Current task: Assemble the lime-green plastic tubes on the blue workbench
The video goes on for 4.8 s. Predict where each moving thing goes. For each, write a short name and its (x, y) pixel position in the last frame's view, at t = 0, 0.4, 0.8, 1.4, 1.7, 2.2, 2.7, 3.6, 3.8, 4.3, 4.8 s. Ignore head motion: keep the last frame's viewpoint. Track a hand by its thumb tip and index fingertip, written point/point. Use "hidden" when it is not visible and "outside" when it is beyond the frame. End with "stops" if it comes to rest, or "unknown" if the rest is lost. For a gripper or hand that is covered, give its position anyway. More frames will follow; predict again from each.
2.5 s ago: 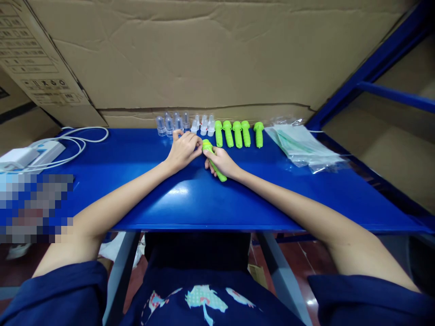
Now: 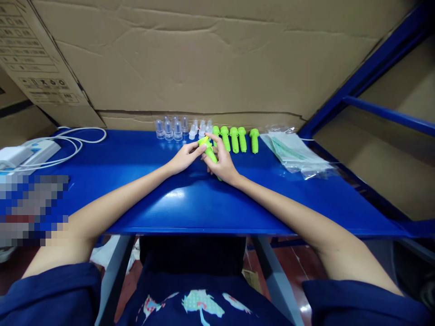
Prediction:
left hand: (209, 146)/(208, 151) (209, 146)/(209, 152) (205, 140)/(206, 153) (208, 144)/(204, 155) (206, 140)/(205, 155) (202, 140)/(200, 156) (203, 139)/(200, 156) (203, 139)/(199, 157) (203, 140)/(200, 157) (204, 140)/(200, 156) (202, 146)/(198, 144)
right hand: (200, 154)/(204, 134) (200, 154)/(206, 135) (200, 155)/(204, 134) (199, 154)/(208, 141) (199, 155)/(207, 142) (200, 156)/(199, 142) (200, 156)/(201, 138) (200, 156)/(203, 142) (200, 156)/(204, 135) (200, 157)/(200, 142) (198, 158)/(201, 144)

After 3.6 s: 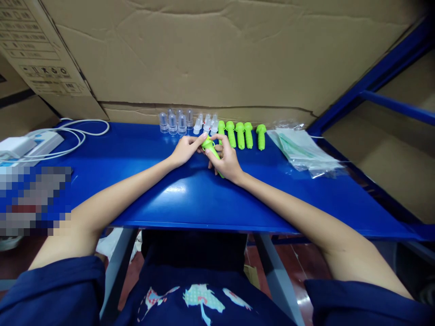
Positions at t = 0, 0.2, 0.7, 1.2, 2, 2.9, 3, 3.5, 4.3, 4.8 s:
left hand: (209, 133)/(203, 152) (209, 134)/(204, 152) (210, 134)/(204, 151) (207, 140)/(202, 139) (201, 142)/(203, 144) (202, 144)/(201, 146) (203, 145)/(201, 146) (203, 141)/(200, 136) (201, 138)/(203, 143) (204, 138)/(205, 141)
right hand: (205, 151)/(208, 136) (204, 151)/(209, 129) (205, 152)/(205, 137) (203, 152)/(206, 139) (205, 155)/(204, 143) (204, 155)/(203, 144) (204, 155)/(204, 144) (205, 153)/(204, 139) (203, 154)/(203, 143) (203, 152)/(206, 143)

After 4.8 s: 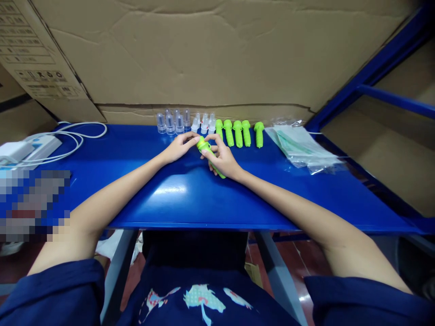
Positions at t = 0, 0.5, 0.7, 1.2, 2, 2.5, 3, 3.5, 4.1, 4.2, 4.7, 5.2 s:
left hand: (202, 138)/(203, 141) (206, 141)/(207, 137) (207, 142)/(207, 138) (206, 142)/(208, 134) (209, 143)/(208, 138) (210, 142)/(208, 141) (208, 139)/(208, 141) (211, 145)/(209, 139) (217, 143)/(212, 140) stops
right hand: (201, 151)/(204, 143) (204, 148)/(206, 141) (204, 148)/(205, 141) (205, 145)/(208, 132) (214, 130)/(199, 142) (214, 129)/(204, 151) (212, 132)/(208, 150) (221, 128)/(202, 150) stops

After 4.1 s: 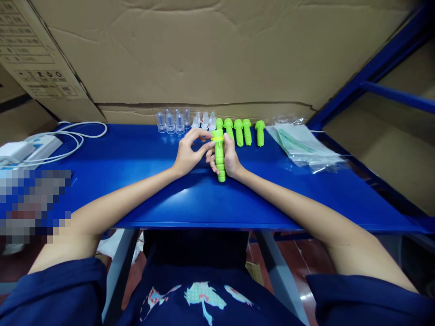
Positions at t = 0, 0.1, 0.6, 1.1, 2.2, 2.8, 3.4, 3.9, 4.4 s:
left hand: (217, 142)/(211, 139) (217, 141)/(211, 141) (215, 143)/(210, 142) (215, 143)/(211, 142) (215, 143)/(210, 143) (209, 144)/(209, 143) stops

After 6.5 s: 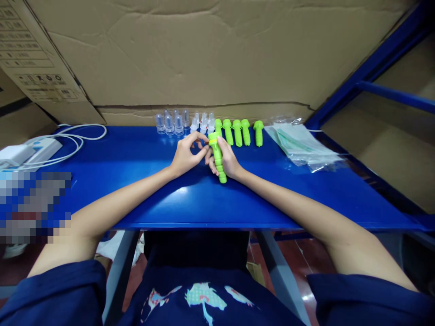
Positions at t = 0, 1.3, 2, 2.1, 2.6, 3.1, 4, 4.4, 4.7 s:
lime-green plastic tube: (218, 158) (212, 150) stops
right hand: (216, 134)/(204, 145) (207, 148)/(208, 136) (200, 152)/(206, 136) (200, 153)/(207, 136) (199, 153)/(204, 138) (199, 154)/(203, 138) (199, 154)/(204, 137) (199, 153)/(204, 137) (202, 150)/(208, 137)

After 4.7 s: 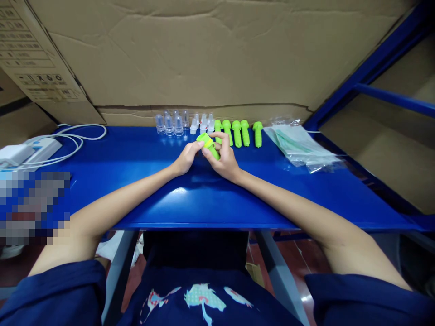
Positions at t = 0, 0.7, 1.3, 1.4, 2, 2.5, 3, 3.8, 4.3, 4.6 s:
left hand: (205, 140)/(208, 151) (205, 142)/(202, 154) (207, 142)/(202, 153) (207, 142)/(203, 154) (207, 142)/(204, 154) (206, 141)/(204, 154) (207, 141)/(204, 155) (177, 148)/(173, 143) (100, 165)/(85, 156) (150, 153)/(141, 133)
right hand: (202, 151)/(208, 137) (203, 151)/(209, 143) (205, 149)/(206, 145) (205, 150)/(208, 143) (203, 150)/(209, 140) (203, 150)/(209, 142) (204, 149)/(209, 143) (208, 138)/(213, 132) stops

